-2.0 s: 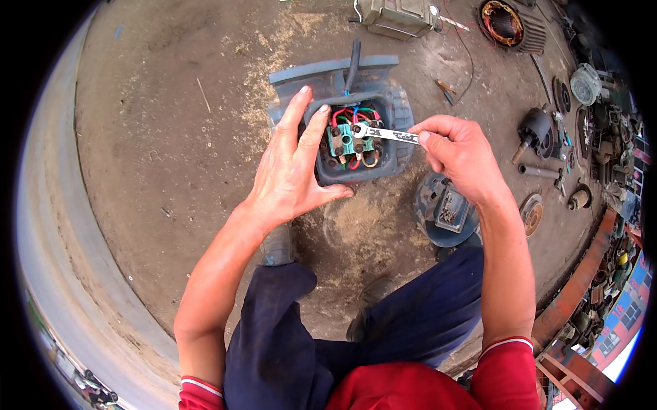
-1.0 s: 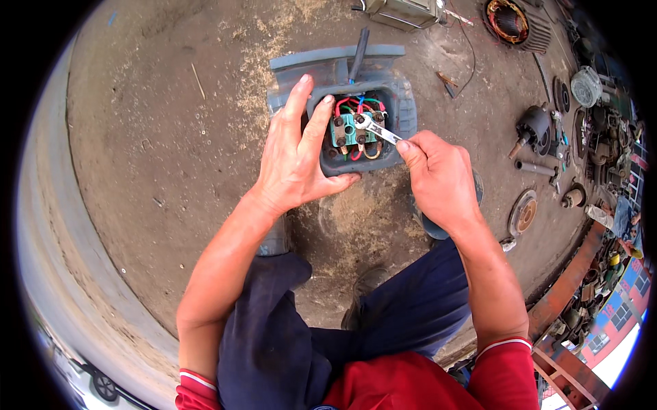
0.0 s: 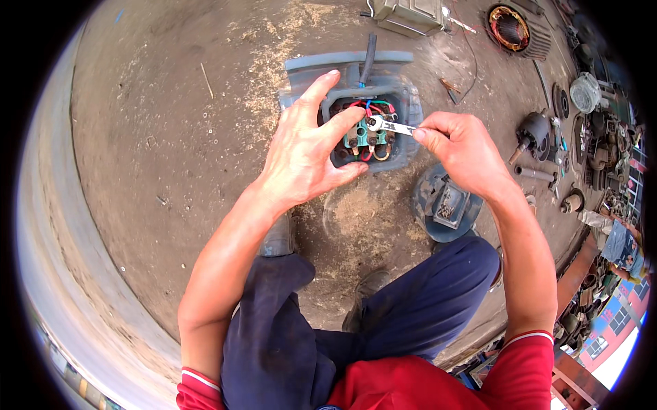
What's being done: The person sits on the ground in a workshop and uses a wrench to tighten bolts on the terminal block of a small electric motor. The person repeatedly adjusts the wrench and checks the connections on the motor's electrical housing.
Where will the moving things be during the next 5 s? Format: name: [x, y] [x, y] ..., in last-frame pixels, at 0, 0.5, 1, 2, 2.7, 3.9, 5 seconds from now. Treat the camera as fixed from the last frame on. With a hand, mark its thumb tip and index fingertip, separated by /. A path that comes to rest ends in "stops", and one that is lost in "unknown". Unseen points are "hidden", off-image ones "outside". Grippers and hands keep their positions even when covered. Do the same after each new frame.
silver open-end wrench: [400, 128] [402, 124] [395, 96] [352, 159] [408, 96] [358, 165] [362, 156]
left hand: [351, 167]/[361, 110] [356, 158]/[365, 110] [355, 159]/[363, 112] [335, 150]/[339, 104] [360, 161]/[369, 110] [343, 162]/[362, 119] [351, 164]/[354, 117]
right hand: [415, 135]/[420, 138] [421, 127]/[426, 130] [393, 78]/[413, 78] [330, 208]/[340, 197] [423, 65]/[423, 70] [338, 206]/[346, 179] [311, 83]/[326, 76]

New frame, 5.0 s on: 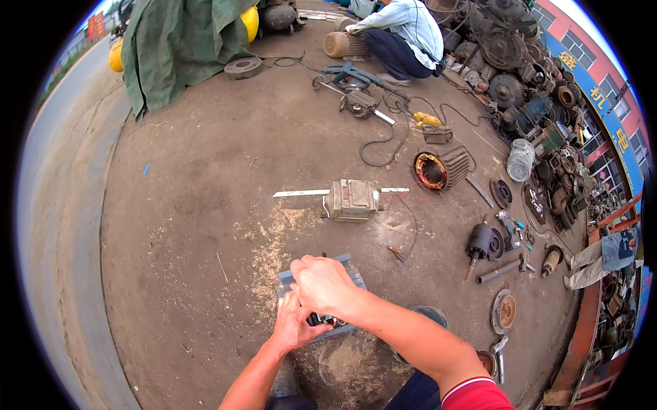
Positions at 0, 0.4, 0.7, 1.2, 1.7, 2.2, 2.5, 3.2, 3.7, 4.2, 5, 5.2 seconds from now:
silver open-end wrench: [331, 322] [331, 320] [347, 321] [337, 272] [337, 330] [345, 284] [348, 301] [354, 342] [346, 325] [354, 319] [311, 327] [341, 328]
right hand: [295, 285]/[303, 279] [318, 356]/[323, 353] [357, 347]/[350, 340] [334, 255]/[336, 254] [329, 361]/[328, 353] [351, 270]/[349, 267] [300, 300]/[308, 292] [361, 363]/[359, 355] [350, 340]/[347, 341] [362, 333]/[361, 333] [299, 355]/[301, 347] [337, 354]/[337, 349]

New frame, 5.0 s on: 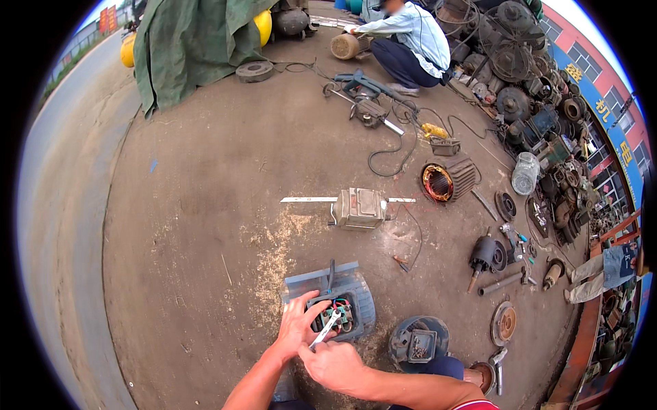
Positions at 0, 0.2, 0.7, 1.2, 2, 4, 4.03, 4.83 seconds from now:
silver open-end wrench: [323, 332] [353, 334] [343, 295] [365, 330] [356, 343] [425, 339] [433, 333] [439, 338]
left hand: [332, 336]/[327, 303] [342, 332]/[341, 299] [342, 332]/[341, 300] [339, 334]/[335, 298] [338, 333]/[335, 297] [346, 360]/[344, 354] [343, 359]/[342, 352] [332, 313]/[335, 304]
right hand: [309, 359]/[312, 351] [347, 360]/[347, 356] [328, 270]/[330, 264] [373, 357]/[367, 350] [362, 368]/[358, 362] [433, 359]/[431, 352] [440, 355]/[437, 348] [444, 356]/[442, 350]

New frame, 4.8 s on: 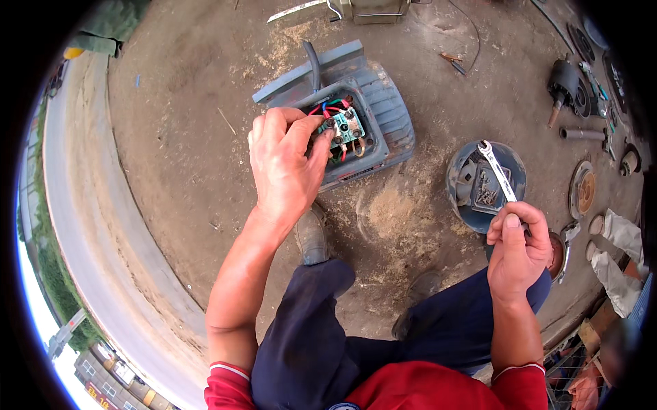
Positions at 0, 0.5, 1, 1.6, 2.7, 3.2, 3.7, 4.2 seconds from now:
silver open-end wrench: [502, 180] [448, 182] [377, 147] [376, 137] [389, 160] [347, 144] [371, 147] [372, 132]
left hand: [320, 136]/[317, 121] [326, 130]/[324, 121] [317, 139]/[317, 123] [312, 125]/[317, 107] [317, 111]/[323, 102] [290, 118]/[283, 103] [326, 166]/[308, 144] [357, 175]/[300, 111]
right hand: [510, 217]/[508, 204] [461, 223]/[455, 211] [398, 185]/[391, 152] [395, 171]/[383, 140] [407, 186]/[404, 160] [380, 169]/[373, 141] [395, 164]/[387, 144] [394, 133]/[388, 135]

